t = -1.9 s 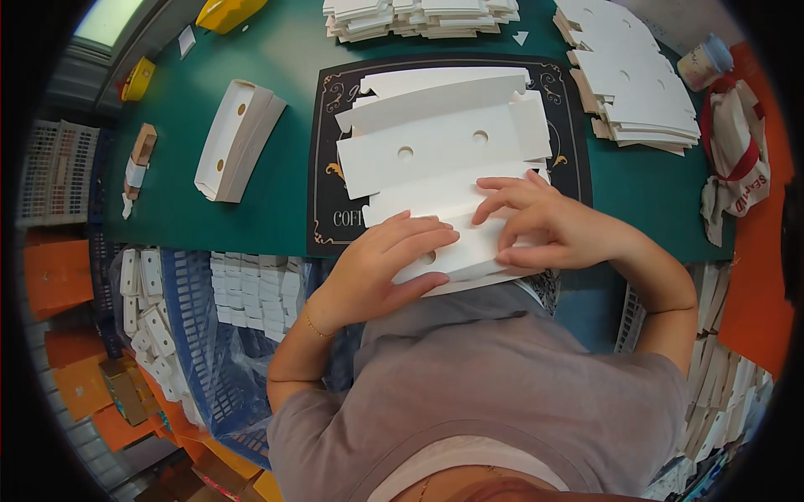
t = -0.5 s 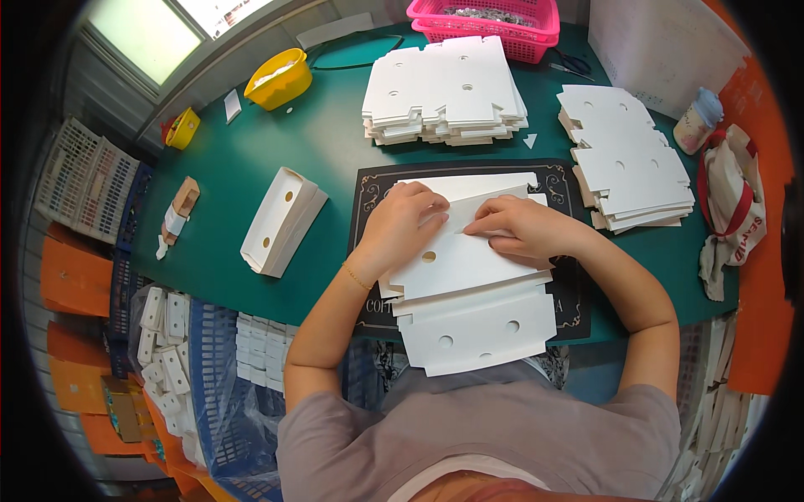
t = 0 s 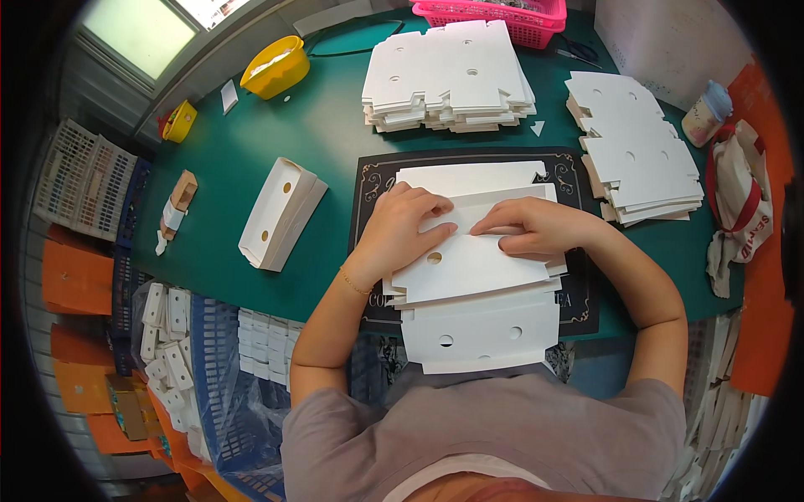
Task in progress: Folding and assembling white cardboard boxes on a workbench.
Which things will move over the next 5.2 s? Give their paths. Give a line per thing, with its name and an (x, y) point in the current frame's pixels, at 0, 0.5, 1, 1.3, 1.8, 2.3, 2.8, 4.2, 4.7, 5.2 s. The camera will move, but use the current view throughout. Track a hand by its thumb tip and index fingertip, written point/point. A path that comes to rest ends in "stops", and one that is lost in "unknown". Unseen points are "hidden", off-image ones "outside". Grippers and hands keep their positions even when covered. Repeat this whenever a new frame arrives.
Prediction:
white cardboard box blank with round holes: (467, 251) (465, 259) (465, 253) (465, 250) (460, 249) (463, 252) (457, 220) (474, 238) (432, 166) (446, 174)
left hand: (450, 229)/(447, 212) (451, 215)/(447, 208) (456, 220)/(451, 218) (454, 220)/(450, 217) (440, 204)/(439, 201) (429, 210)/(423, 206) (406, 192)/(402, 189) (476, 251)/(479, 214) (437, 195)/(415, 150) (451, 210)/(410, 161)
right hand: (507, 246)/(476, 234) (506, 249)/(478, 237) (504, 238)/(491, 227) (505, 230)/(489, 216) (509, 235)/(488, 218) (510, 243)/(486, 231) (521, 213)/(492, 190) (508, 209)/(507, 202) (497, 112)/(504, 64) (465, 177)/(465, 117)

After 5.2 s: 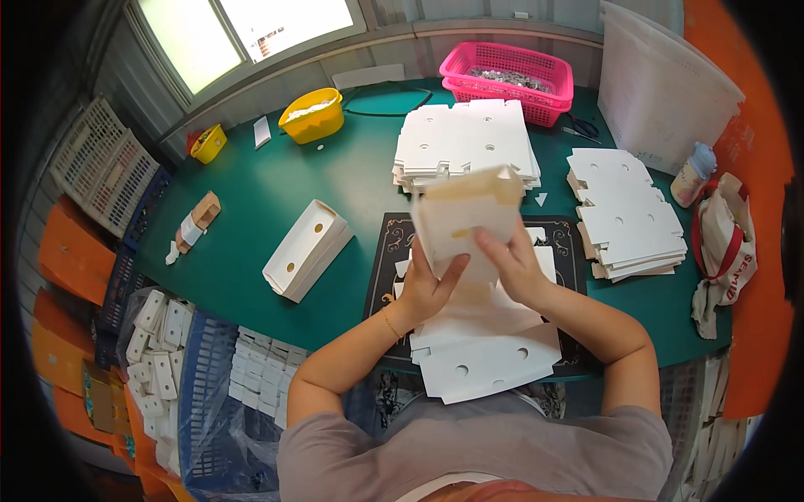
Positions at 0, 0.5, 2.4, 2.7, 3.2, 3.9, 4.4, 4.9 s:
white cardboard box blank with round holes: (465, 232) (471, 239) (459, 261) (462, 272) (463, 281) stops
left hand: (465, 263)/(435, 218) (466, 246)/(449, 202) (414, 219)/(424, 221) (422, 245)/(430, 233) (470, 266)/(455, 246) (460, 262)/(439, 246) (459, 260)/(437, 239) (447, 255)/(430, 233)
right hand: (482, 234)/(485, 186) (503, 223)/(489, 180) (484, 250)/(483, 189) (489, 260)/(493, 194) (490, 266)/(475, 216) (493, 260)/(491, 213) (498, 271)/(480, 253) (487, 267)/(463, 242)

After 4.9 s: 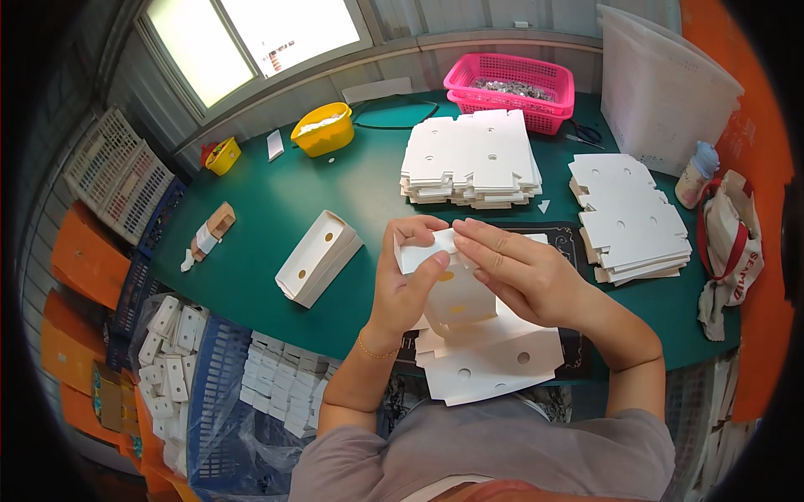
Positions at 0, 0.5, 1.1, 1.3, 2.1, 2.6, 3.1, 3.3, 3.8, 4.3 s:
white cardboard box blank with round holes: (455, 286) (464, 282) (460, 285) (465, 290) (466, 292) (462, 296) (462, 296) stops
left hand: (445, 259)/(429, 239) (451, 253)/(443, 241) (445, 278)/(429, 244) (453, 282)/(429, 255) (446, 304)/(448, 291) (448, 298)/(444, 282) (446, 321)/(455, 307) (450, 321)/(457, 306) (455, 330)/(460, 313) (453, 323)/(455, 311)
right hand: (483, 269)/(458, 246) (486, 267)/(464, 240) (476, 275)/(464, 251) (478, 278)/(467, 256) (481, 283)/(464, 257) (487, 288)/(454, 255) (491, 294)/(454, 262) (486, 297)/(453, 263) (480, 306)/(449, 264) (482, 308)/(448, 268)

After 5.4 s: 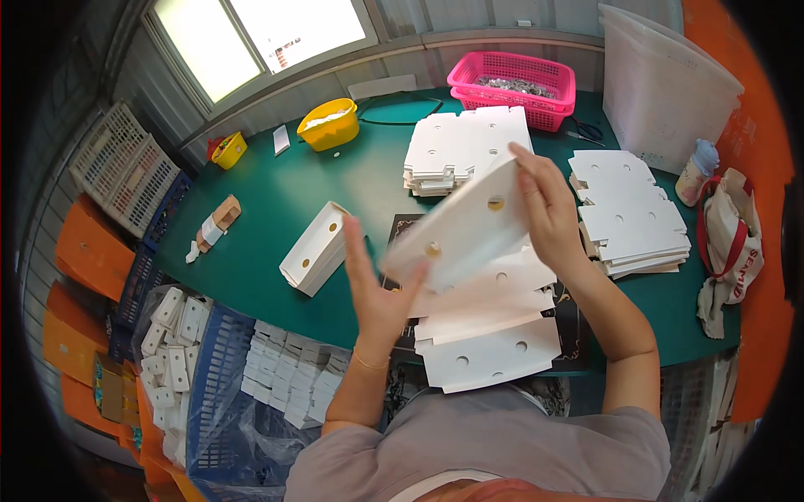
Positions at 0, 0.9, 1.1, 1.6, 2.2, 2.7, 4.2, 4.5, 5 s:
white cardboard box blank with round holes: (460, 227) (460, 266) (464, 265) (471, 266) (477, 269) (469, 276) stops
left hand: (427, 272)/(367, 224) (443, 244)/(433, 212) (447, 236)/(443, 205) (459, 256)/(461, 239) (484, 276)/(474, 253) (473, 276)/(459, 252) (447, 277)/(434, 248) (460, 286)/(443, 263) (447, 291)/(451, 284)
right hand: (512, 190)/(501, 160) (472, 246)/(459, 220) (479, 231)/(471, 215) (487, 259)/(475, 237) (492, 273)/(487, 240) (495, 275)/(487, 237) (485, 286)/(472, 256) (479, 286)/(478, 263) (481, 284)/(474, 258)

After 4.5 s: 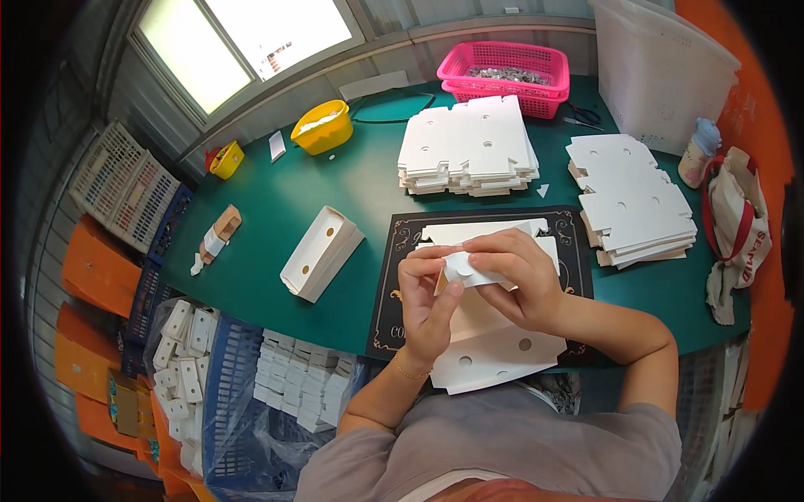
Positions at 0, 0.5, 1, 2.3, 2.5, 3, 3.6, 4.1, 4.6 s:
white cardboard box blank with round holes: (467, 284) (465, 282) (462, 287) (441, 296) (449, 285) (469, 246) (404, 267) (304, 249) (310, 246)
left hand: (456, 286)/(436, 264) (444, 291)/(446, 286) (451, 312)/(454, 293) (447, 308)/(437, 297) (460, 312)/(445, 272) (455, 316)/(397, 253) (403, 311)/(354, 264) (305, 277)/(274, 262) (316, 275)/(286, 263)
right hand: (475, 285)/(472, 263) (478, 283)/(468, 257) (477, 293)/(461, 263) (456, 312)/(437, 265) (460, 301)/(442, 256) (520, 203)/(517, 184) (463, 232)/(465, 230) (330, 207)/(338, 207) (330, 201)/(340, 201)

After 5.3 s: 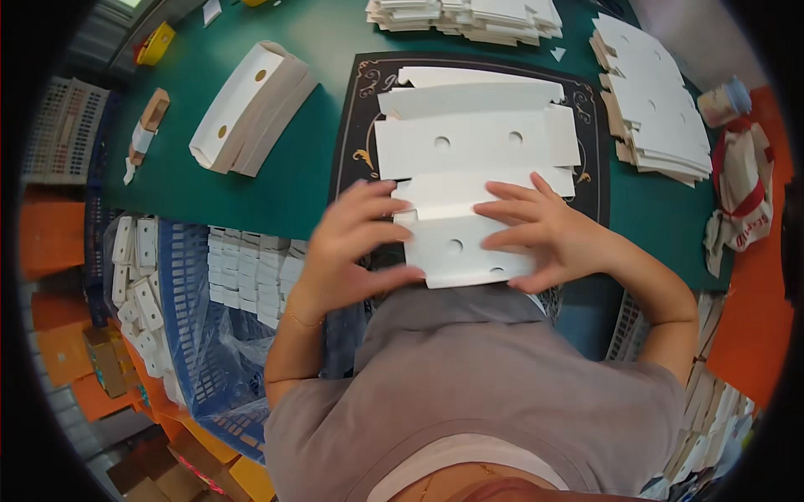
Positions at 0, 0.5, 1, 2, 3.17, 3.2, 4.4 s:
white cardboard box blank with round holes: (475, 186) (470, 182) (468, 154) (467, 199) (465, 207) (465, 207) (444, 96)
left hand: (410, 267)/(399, 235) (435, 295)/(438, 262) (435, 189)/(436, 174) (455, 153)/(452, 124) (473, 170)/(472, 171) (473, 170)/(473, 171) (449, 151)/(419, 89)
right hand: (521, 291)/(494, 252) (516, 279)/(510, 266) (529, 184)/(521, 173) (534, 201)/(495, 172) (532, 189)/(514, 173) (531, 187)/(516, 171) (535, 81)/outside

